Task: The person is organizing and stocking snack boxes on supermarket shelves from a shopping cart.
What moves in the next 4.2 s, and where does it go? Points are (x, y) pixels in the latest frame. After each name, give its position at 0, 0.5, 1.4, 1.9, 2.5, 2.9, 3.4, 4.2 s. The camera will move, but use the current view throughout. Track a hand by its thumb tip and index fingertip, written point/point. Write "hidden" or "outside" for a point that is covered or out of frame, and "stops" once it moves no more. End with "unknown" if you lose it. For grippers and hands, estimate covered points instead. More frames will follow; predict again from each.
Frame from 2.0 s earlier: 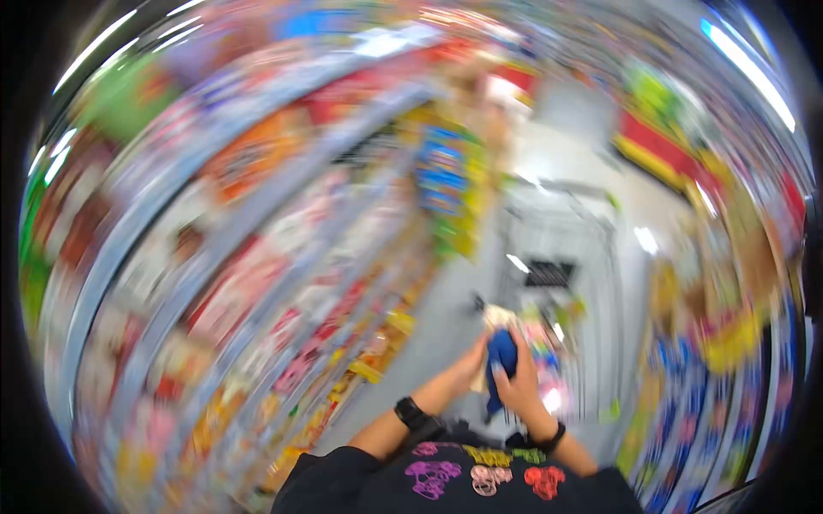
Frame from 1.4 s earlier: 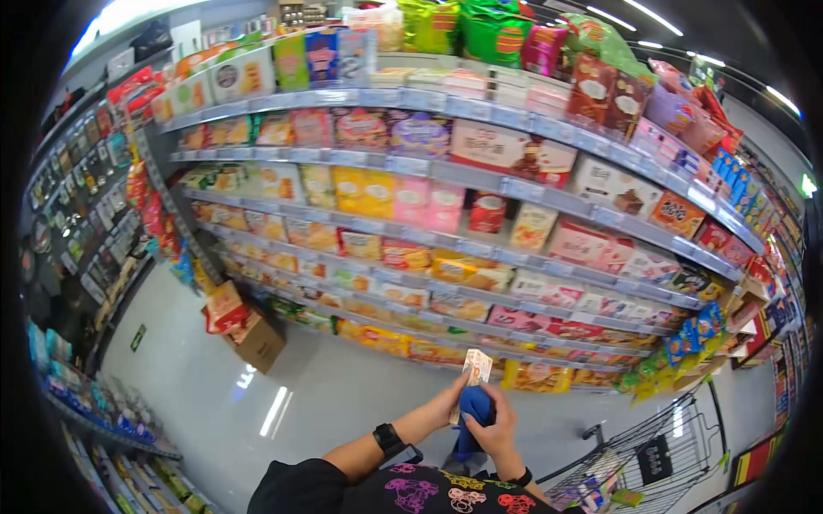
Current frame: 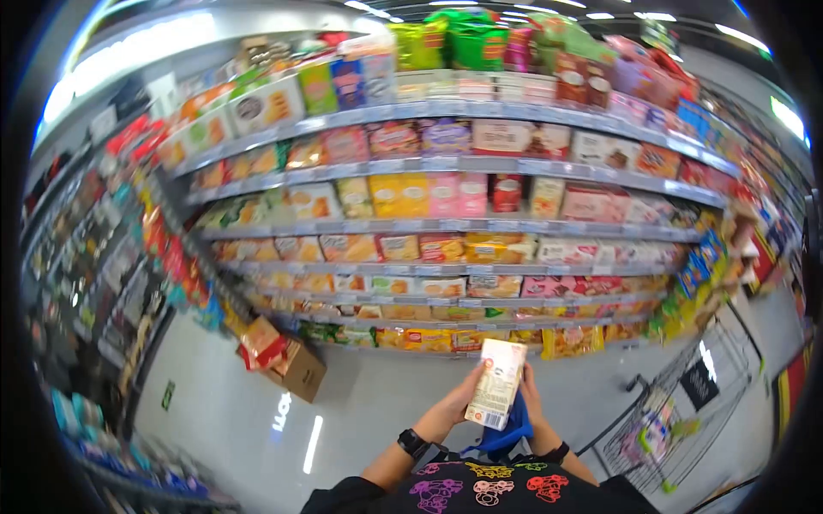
blue cleaning cloth: (509, 430) (470, 435) (465, 399) (493, 392) (490, 369) (537, 360) (628, 336) (711, 372)
cream and red snack box: (496, 383) (472, 381) (477, 365) (517, 359) (514, 366) (558, 345) (643, 323) (722, 375)
left hand: (482, 365)/(503, 375) (459, 370)/(471, 368) (446, 361)/(473, 351) (482, 364)/(506, 354) (460, 348)/(493, 334) (512, 343)/(538, 332) (616, 311)/(629, 318) (720, 355)/(720, 370)
right hand: (514, 378)/(514, 361) (478, 387)/(478, 369) (478, 389)/(479, 359) (508, 384)/(522, 355) (507, 388)/(520, 359) (556, 358)/(568, 336) (641, 333)/(652, 320) (720, 374)/(730, 377)

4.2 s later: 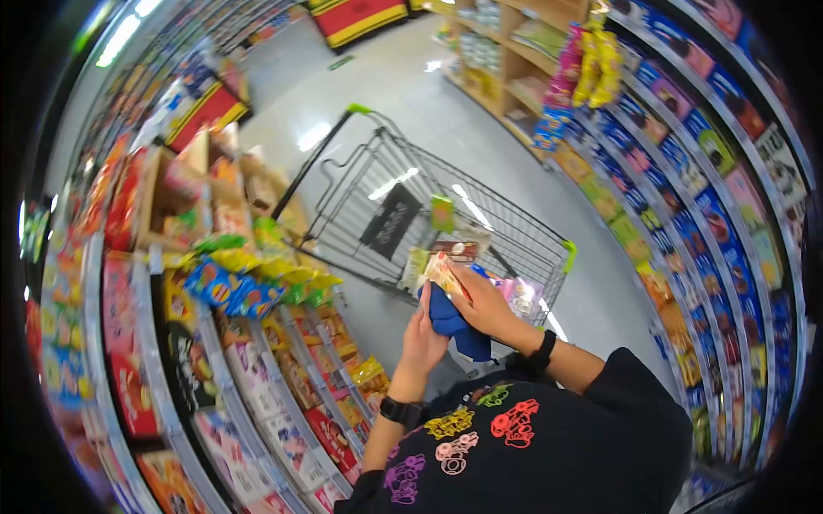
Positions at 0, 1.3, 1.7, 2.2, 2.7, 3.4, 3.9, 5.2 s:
blue cleaning cloth: (455, 324) (492, 339) (482, 328) (406, 300) (399, 298) (414, 248) (530, 211) (514, 255)
cream and red snack box: (444, 276) (524, 297) (524, 300) stops
white biscuit stick box: hidden (436, 292) (436, 292) (434, 288) (431, 300) (435, 248) (486, 236) (544, 209)
left hand: (420, 308)/(435, 284) (503, 319)/(505, 300) (492, 313)/(501, 299) (418, 278)/(414, 282) (415, 283)/(424, 278) (415, 238)/(405, 223) (477, 221)/(497, 225) (515, 235)/(542, 240)
right hand: (455, 298)/(453, 264) (514, 333)/(518, 306) (512, 327)/(525, 304) (437, 279)/(445, 277) (431, 280)/(437, 271) (428, 247)/(438, 246) (477, 260)/(503, 217) (535, 249)/(582, 207)

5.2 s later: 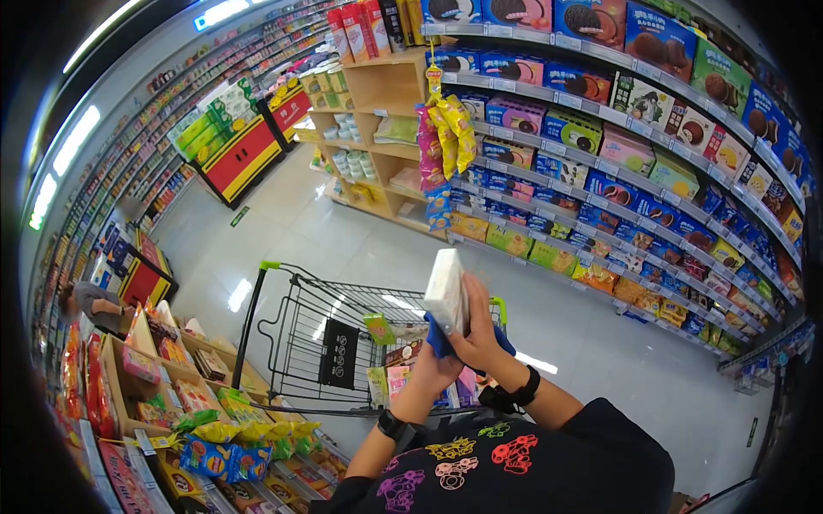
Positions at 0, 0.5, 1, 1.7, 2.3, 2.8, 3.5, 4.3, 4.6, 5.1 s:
blue cleaning cloth: (440, 338) (431, 350) (395, 312) (389, 324) (391, 340) (393, 351) (441, 393) (440, 398) (437, 396) (389, 398)
white biscuit stick box: (445, 290) (435, 298) (407, 336) (421, 344) (428, 343) (430, 352) (443, 353) (454, 365) (451, 361) (450, 370)
left hand: (431, 323)/(457, 314) (430, 330)/(448, 317) (381, 321)/(408, 306) (385, 324)/(390, 318) (429, 352)/(433, 344) (406, 353)/(399, 347) (430, 386)/(423, 362) (440, 388)/(441, 370) (441, 388)/(451, 376) (384, 386)/(387, 390)
right hand: (446, 327)/(465, 277) (435, 335)/(449, 288) (407, 380)/(406, 325) (431, 380)/(412, 331) (434, 373)/(436, 332) (437, 356)/(435, 345) (448, 360)/(447, 349) (453, 384)/(446, 357) (456, 382)/(451, 369) (419, 387)/(424, 385)

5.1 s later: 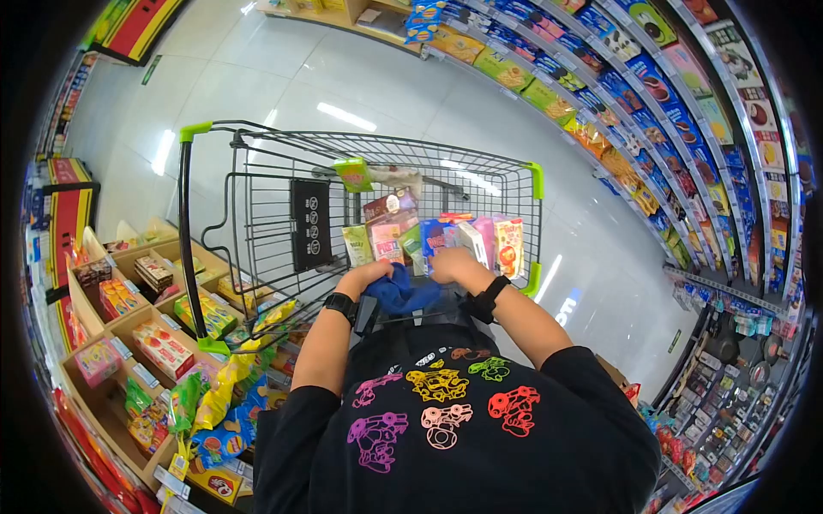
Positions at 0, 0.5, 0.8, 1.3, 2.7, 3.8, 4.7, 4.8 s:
blue cleaning cloth: (401, 292) (375, 275) (373, 271) (363, 271) (592, 324) (579, 335) (545, 283) (533, 288)
pink snack box: (387, 243) (388, 243) (379, 239) (375, 240) (586, 239) (614, 279) (583, 237) (569, 245)
left hand: (393, 277)/(396, 279) (373, 268)/(366, 252) (373, 264)/(370, 244) (361, 266)/(365, 238) (593, 315)/(593, 289) (594, 316)/(592, 293) (556, 257)/(534, 229) (542, 249)/(537, 234)
right hand: (436, 272)/(438, 265) (384, 263)/(386, 264) (386, 260)/(389, 239) (389, 264)/(393, 243) (612, 275)/(590, 240) (605, 318)/(656, 287) (605, 269)/(598, 230) (595, 263)/(586, 226)

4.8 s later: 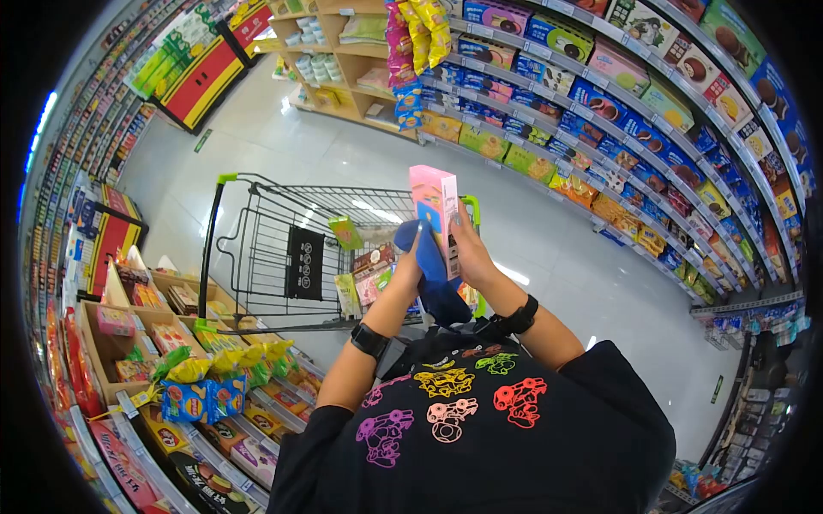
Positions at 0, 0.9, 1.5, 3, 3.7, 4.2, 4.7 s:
blue cleaning cloth: (431, 272) (386, 301) (356, 309) (323, 305) (428, 326) (466, 338) (434, 337)
pink snack box: (435, 216) (385, 278) (351, 293) stops
green and white Pocky box: (349, 295) (349, 295) (351, 293) (350, 288) (446, 314) (483, 275) (454, 281)
left hand: (420, 228)/(431, 227) (372, 277)/(386, 277) (343, 293)/(343, 300) (311, 282)/(339, 275) (428, 296)/(446, 289) (472, 319)/(468, 292) (442, 310)/(455, 307)
right hand: (451, 220)/(443, 197) (383, 276)/(398, 260) (343, 276)/(350, 265) (349, 323)/(318, 294) (453, 302)/(458, 272) (482, 270)/(471, 272) (449, 277)/(463, 240)

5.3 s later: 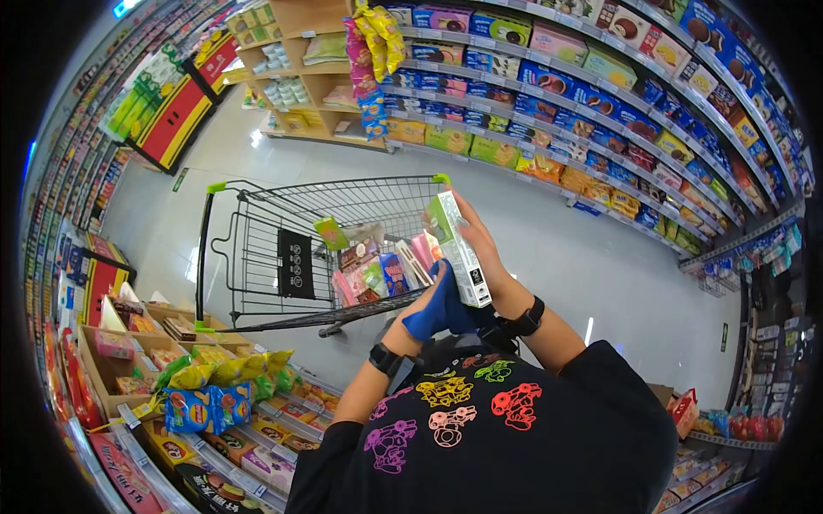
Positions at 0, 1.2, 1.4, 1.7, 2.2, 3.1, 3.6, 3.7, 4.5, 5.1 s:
blue cleaning cloth: (440, 310) (369, 291) (371, 301) (371, 307) (317, 241) (299, 232) (319, 230) (326, 230) (391, 227) (431, 238)
green and white Pocky box: (458, 249) (382, 272) (393, 277) (393, 286) (386, 294) stops
lime green snack box: (331, 234) (331, 234) (331, 234) (331, 234) (331, 234) (308, 221) (360, 232) (372, 237) (406, 194) (435, 259)
left hand: (450, 261)/(476, 262) (360, 266)/(367, 266) (366, 275)/(371, 278) (368, 289)/(371, 296) (312, 242)/(315, 235) (287, 225)/(302, 217) (336, 240)/(356, 234) (348, 232)/(370, 227) (408, 232)/(414, 210) (419, 235)/(421, 195)
right hand: (459, 228)/(449, 189) (372, 263)/(378, 249) (380, 269)/(387, 260) (386, 286)/(395, 284) (330, 228)/(339, 221) (307, 225)/(309, 211) (347, 268)/(330, 237) (367, 267)/(351, 236) (411, 217)/(420, 173) (445, 221)/(412, 221)

